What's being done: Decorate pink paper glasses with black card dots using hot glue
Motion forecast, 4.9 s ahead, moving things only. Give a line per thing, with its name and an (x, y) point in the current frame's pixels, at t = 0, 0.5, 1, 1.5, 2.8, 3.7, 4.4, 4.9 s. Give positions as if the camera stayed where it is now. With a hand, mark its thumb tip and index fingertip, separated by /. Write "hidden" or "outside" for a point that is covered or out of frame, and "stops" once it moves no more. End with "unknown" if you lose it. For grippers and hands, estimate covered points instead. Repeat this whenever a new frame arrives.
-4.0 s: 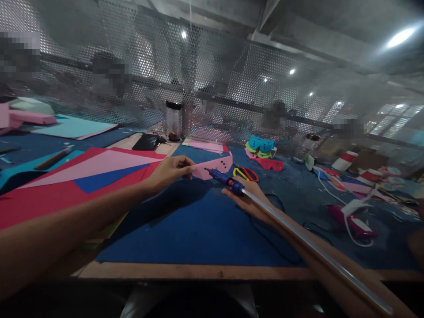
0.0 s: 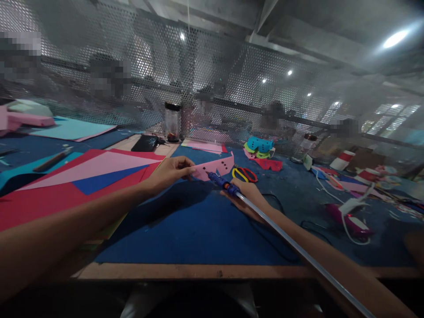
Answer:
pink paper glasses: (213, 167) (212, 167) (211, 165) (202, 155) (195, 151) (210, 162) (211, 166) (211, 167)
blue hot glue gun: (225, 184) (224, 184) (226, 182) (231, 178) (231, 177) (229, 179) (225, 181) (225, 182)
left hand: (197, 170)/(194, 170) (197, 169)/(195, 170) (197, 168)/(194, 169) (189, 160)/(186, 161) (183, 156)/(178, 156) (196, 167)/(192, 167) (198, 169)/(194, 170) (197, 169)/(194, 170)

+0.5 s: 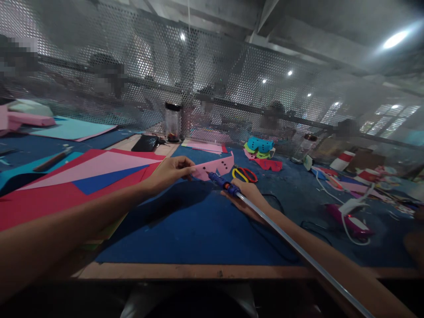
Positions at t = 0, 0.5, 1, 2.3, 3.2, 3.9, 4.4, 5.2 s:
pink paper glasses: (213, 167) (212, 165) (203, 155) (195, 151) (210, 163) (211, 166) stops
blue hot glue gun: (225, 184) (226, 182) (231, 179) (231, 178) (229, 180) (226, 182) stops
left hand: (198, 169)/(195, 170) (198, 169)/(194, 170) (190, 160)/(186, 161) (183, 156)/(179, 157) (196, 167)/(192, 168) stops

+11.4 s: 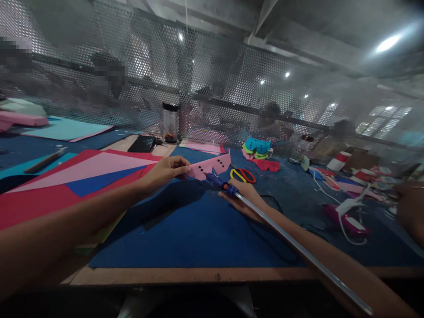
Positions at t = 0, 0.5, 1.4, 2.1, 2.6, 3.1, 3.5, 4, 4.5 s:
pink paper glasses: (209, 165) (209, 165) (209, 165) (209, 164) (206, 162) (195, 152) (197, 154) stops
blue hot glue gun: (223, 184) (223, 185) (223, 185) (224, 184) (225, 182) (220, 189) (216, 193) (215, 194) (217, 192)
left hand: (194, 169)/(191, 170) (194, 169)/(191, 169) (194, 168)/(191, 169) (194, 168)/(190, 169) (191, 165)/(188, 166) (183, 158)/(179, 159) stops
right hand: (220, 196)/(229, 193) (220, 196)/(230, 194) (220, 196)/(232, 194) (220, 195)/(231, 194) (221, 194)/(231, 194) (217, 203)/(226, 206) (214, 210)/(225, 212) (212, 208)/(220, 210) (214, 206)/(225, 211)

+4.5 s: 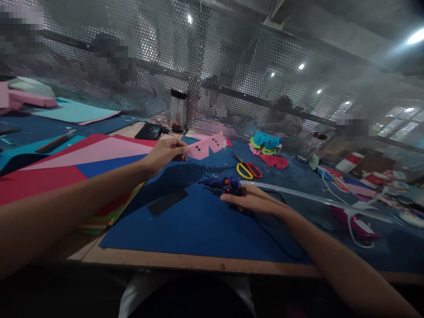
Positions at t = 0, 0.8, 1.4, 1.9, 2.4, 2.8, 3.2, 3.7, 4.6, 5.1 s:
pink paper glasses: (207, 146) (216, 156) (216, 156) (216, 155) (216, 155) (216, 155) (215, 154) (216, 154) (211, 154) (213, 158)
blue hot glue gun: (225, 185) (234, 173) (233, 174) (233, 174) (232, 174) (233, 174) (233, 173) (233, 174) (275, 165) (267, 174)
left hand: (192, 150)/(188, 150) (200, 158)/(196, 158) (201, 158)/(197, 158) (200, 158)/(197, 158) (201, 157)/(197, 158) (200, 157)/(196, 158) (199, 157)/(196, 158) (200, 157)/(196, 157) (196, 152)/(192, 154) (197, 153)/(192, 156)
right hand: (221, 198)/(231, 204) (227, 183)/(237, 186) (226, 185)/(235, 186) (227, 186)/(235, 186) (226, 186)/(235, 185) (227, 185)/(234, 186) (227, 185)/(235, 185) (227, 187)/(235, 185) (266, 171)/(271, 166) (262, 181)/(266, 173)

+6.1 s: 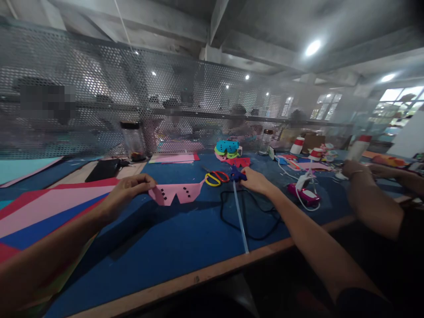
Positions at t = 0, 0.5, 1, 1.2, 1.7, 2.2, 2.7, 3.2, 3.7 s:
pink paper glasses: (176, 192) (177, 194) (176, 193) (174, 193) (168, 196) (171, 196) (179, 197) (180, 201) (177, 196)
blue hot glue gun: (237, 175) (238, 181) (238, 185) stops
left hand: (158, 184)/(154, 189) (157, 185)/(155, 190) (158, 184)/(155, 189) (156, 183)/(152, 188) (150, 185)/(146, 190) (153, 185)/(150, 190) (158, 191)/(156, 193) (160, 194)/(160, 195) (157, 190)/(158, 190)
right hand: (239, 181)/(241, 174) (243, 187)/(243, 179) (236, 178)/(232, 171) (211, 179)/(203, 175) (203, 186)/(198, 187) (203, 190)/(200, 191) (206, 188)/(202, 190) (207, 188)/(201, 190) (204, 191)/(198, 191)

